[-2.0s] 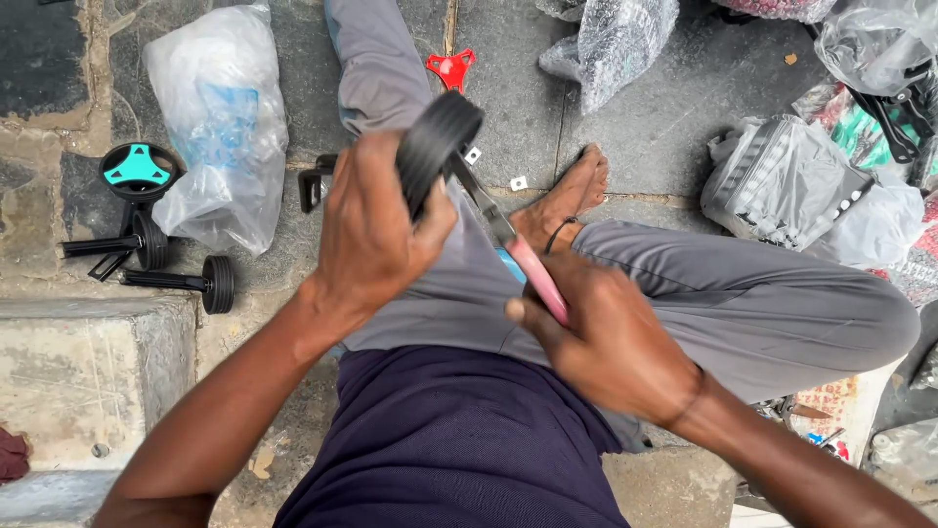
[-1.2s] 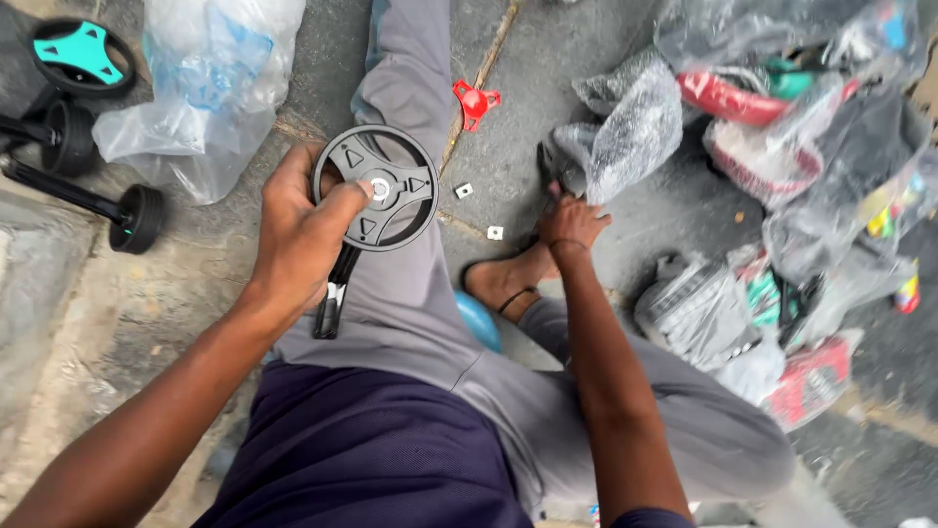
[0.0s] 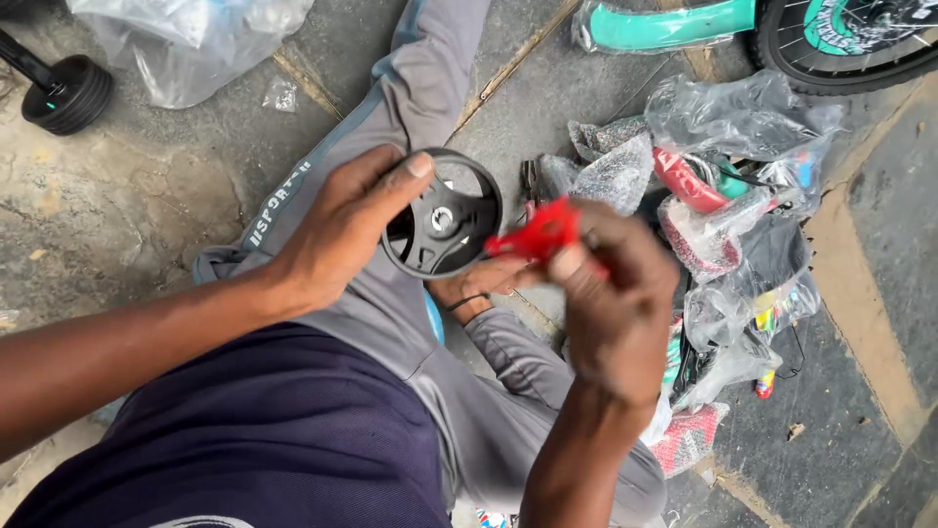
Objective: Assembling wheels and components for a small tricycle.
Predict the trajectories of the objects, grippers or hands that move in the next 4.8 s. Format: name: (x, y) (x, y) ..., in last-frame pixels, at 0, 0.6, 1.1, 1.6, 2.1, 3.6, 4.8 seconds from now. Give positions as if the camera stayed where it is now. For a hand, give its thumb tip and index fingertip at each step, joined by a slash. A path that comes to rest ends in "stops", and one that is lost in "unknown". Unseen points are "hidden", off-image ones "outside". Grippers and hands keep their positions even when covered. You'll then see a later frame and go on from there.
black training wheel with bracket: (441, 214) (471, 288) (453, 343) (455, 360) (451, 334) (429, 334) outside
red three-pronged hub cap: (542, 238) (467, 327) (473, 366) (461, 380) (478, 342) (413, 348) hidden
left hand: (417, 163)/(420, 196) (427, 302)/(453, 283) (465, 411)/(450, 312) (467, 434)/(428, 356) (472, 375)/(448, 329) (442, 382)/(453, 326) (53, 13)/(29, 2)
right hand: (568, 248)/(556, 223) (473, 352)/(480, 327) (518, 375)/(549, 358) (521, 382)/(525, 369) (506, 350)/(498, 298) (470, 365)/(483, 314) (509, 244)/(520, 223)

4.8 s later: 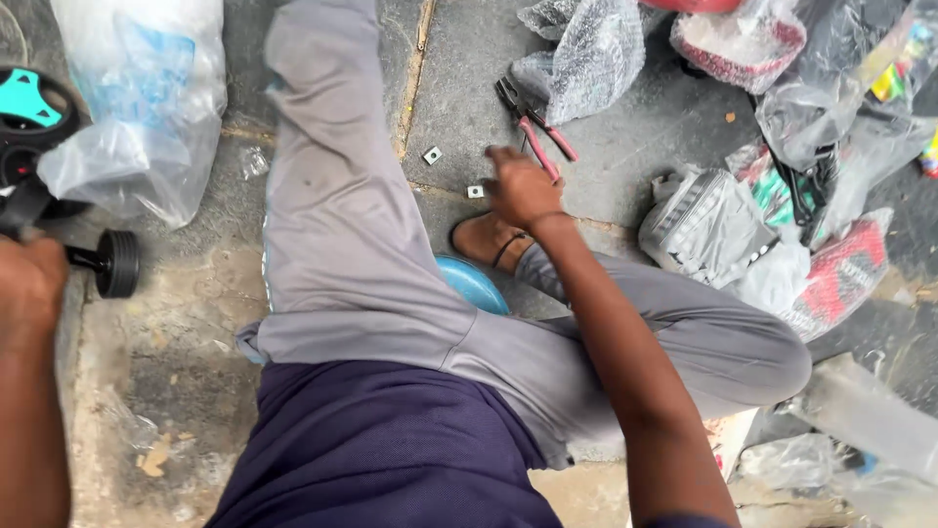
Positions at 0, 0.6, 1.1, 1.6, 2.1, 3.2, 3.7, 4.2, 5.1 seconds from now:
pink-handled pliers: (531, 123) (531, 123) (531, 123) (531, 123) (531, 123) (531, 123) (536, 117) (539, 106) (539, 106)
bubble-wrapped teal seat with metal post: (586, 62) (586, 62) (586, 62) (586, 62) (586, 62) (434, 107) (424, 163) (434, 146) (421, 149)
left hand: (37, 225)/(21, 227) (261, 124)/(258, 116) (417, 137)/(410, 133) (444, 142)/(435, 136) (436, 188)/(431, 181) (402, 83)/(398, 75) (386, 151)/(372, 134) (448, 140)/(433, 114) (436, 141)/(425, 114)
right hand: (494, 180)/(493, 154) (426, 187)/(418, 167) (669, 306)/(685, 298) outside (590, 168)/(615, 160) (542, 85)/(548, 82) (530, 142)/(553, 134) (476, 121)/(483, 108) (442, 132)/(438, 105)

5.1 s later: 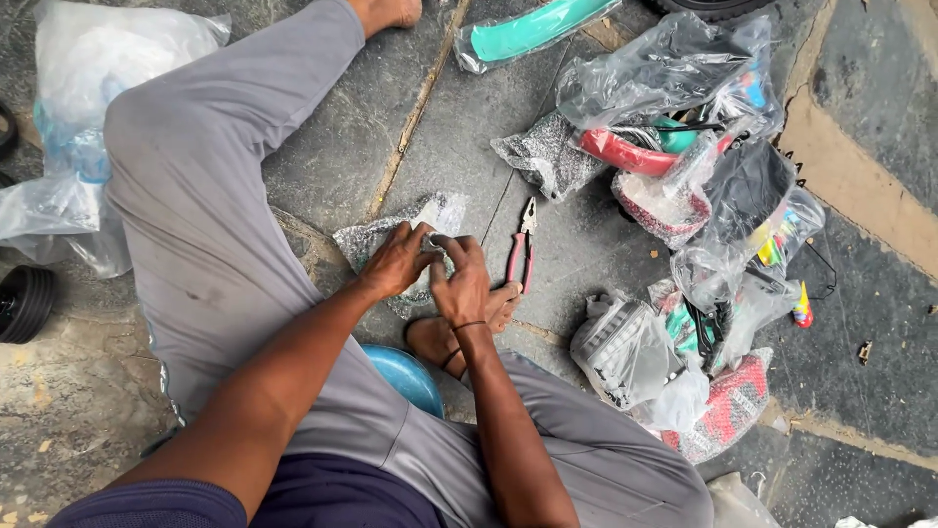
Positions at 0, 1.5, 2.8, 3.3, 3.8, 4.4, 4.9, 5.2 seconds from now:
bubble-wrapped teal seat with metal post: (415, 252) (419, 257) (414, 247) (414, 253) (412, 258) (412, 268) (495, 434) (463, 440)
left hand: (436, 256)/(429, 230) (434, 266)/(428, 238) (428, 276)/(434, 225) (428, 272)/(432, 224) (418, 272)/(433, 223) (434, 270)/(436, 250) (553, 468)/(572, 429) (474, 447)/(500, 444)
right hand: (448, 260)/(448, 235) (446, 247)/(445, 242) (440, 248)/(453, 246) (446, 244)/(444, 254) (456, 246)/(445, 252) (446, 270)/(450, 264) (581, 429)/(599, 395) (532, 430)/(546, 395)

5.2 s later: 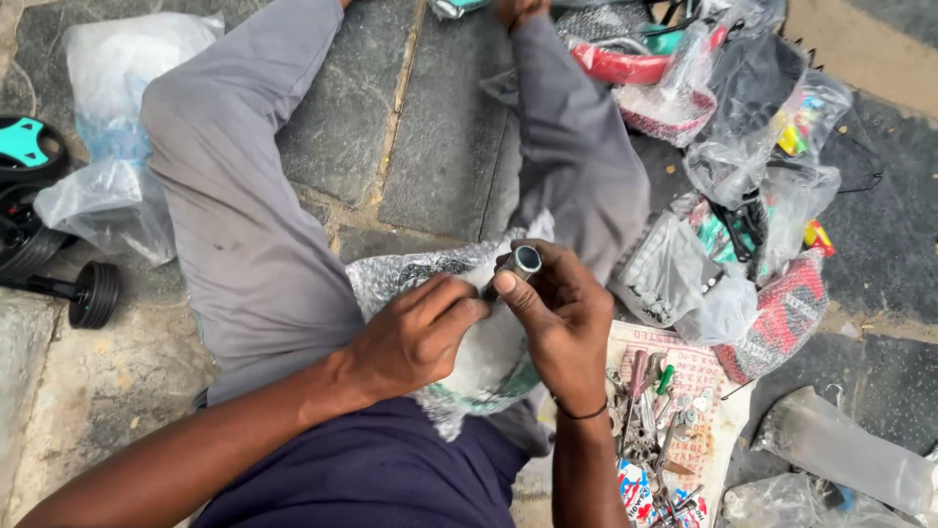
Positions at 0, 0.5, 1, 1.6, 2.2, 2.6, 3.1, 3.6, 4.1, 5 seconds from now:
bubble-wrapped teal seat with metal post: (472, 340) (471, 308) (471, 282) (460, 286) (485, 277) (463, 264) (469, 274) (477, 277) stops
long pink-handled screwdriver: (633, 396) (633, 396) (633, 396) (633, 396) (652, 333) (604, 363) (517, 416) (534, 402) (540, 408) (542, 397)
left hand: (460, 315)/(481, 304) (457, 296)/(459, 289) (468, 300)/(464, 287) (455, 287)/(467, 265) (474, 281)/(473, 250) (460, 266)/(453, 237) (469, 282)/(455, 248) (471, 287)/(454, 254) (473, 283)/(461, 251) (478, 281)/(463, 249)
right hand: (502, 276)/(516, 247) (495, 246)/(504, 224) (480, 279)/(499, 255) (482, 312)/(477, 288) (658, 324)/(682, 324) unknown

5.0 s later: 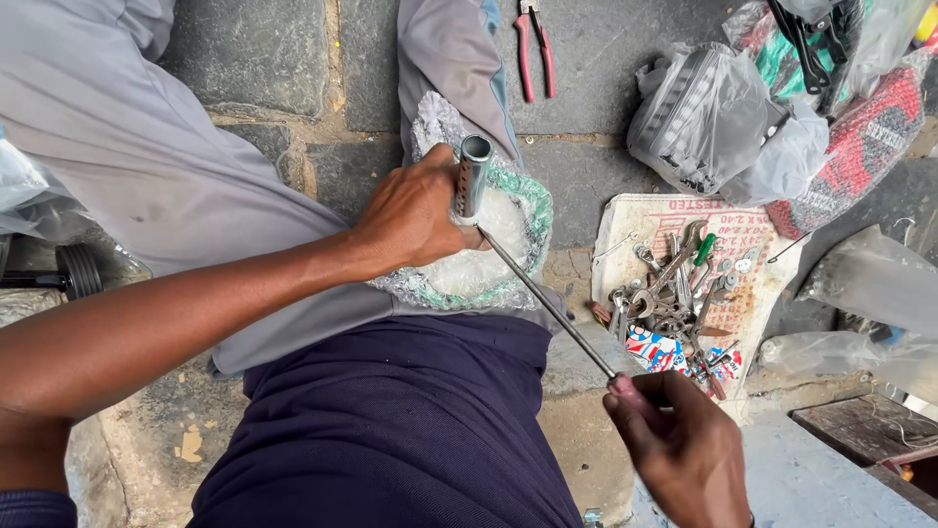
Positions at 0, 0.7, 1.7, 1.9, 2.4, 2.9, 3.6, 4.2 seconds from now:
long pink-handled screwdriver: (579, 340) (581, 341) (593, 350) (594, 338) (596, 352) (589, 333) (596, 323) (594, 325)
left hand: (484, 250)/(458, 207) (487, 246)/(459, 189) (488, 244)/(467, 189) (488, 246)/(462, 194) (486, 242)/(465, 200) (486, 240)/(460, 201) (486, 241)/(459, 194) (488, 237)/(463, 186)
right hand: (611, 408)/(618, 399) (620, 402)/(622, 403) (639, 387)/(624, 398) (627, 391)/(639, 380) (634, 399)/(625, 404) (629, 388)/(641, 381) (631, 383)/(645, 369) (621, 396)/(638, 394)

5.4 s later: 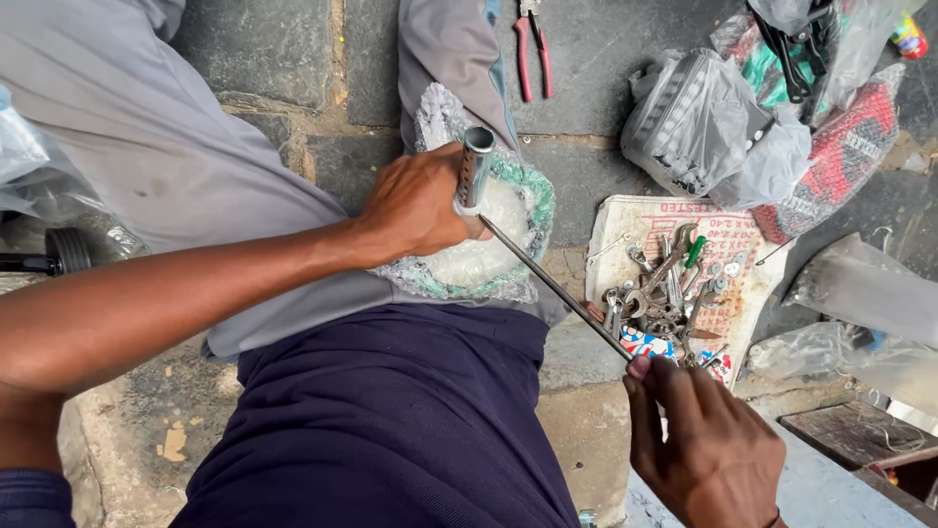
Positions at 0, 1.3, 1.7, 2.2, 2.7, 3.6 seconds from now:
bubble-wrapped teal seat with metal post: (481, 223) (479, 226) (469, 227) (465, 224) (315, 88) (322, 109)
long pink-handled screwdriver: (591, 321) (581, 334) (573, 334) (574, 327) (613, 185) (513, 106)
left hand: (489, 237)/(469, 196) (481, 233)/(459, 196) (478, 238)/(449, 197) (469, 229)/(447, 191) (330, 49)/(294, 51) outside
right hand: (634, 382)/(647, 379) (624, 383)/(640, 392) (597, 395)/(620, 395) (615, 369)/(620, 394) (600, 226)/(593, 238) (566, 34)/(570, 32)

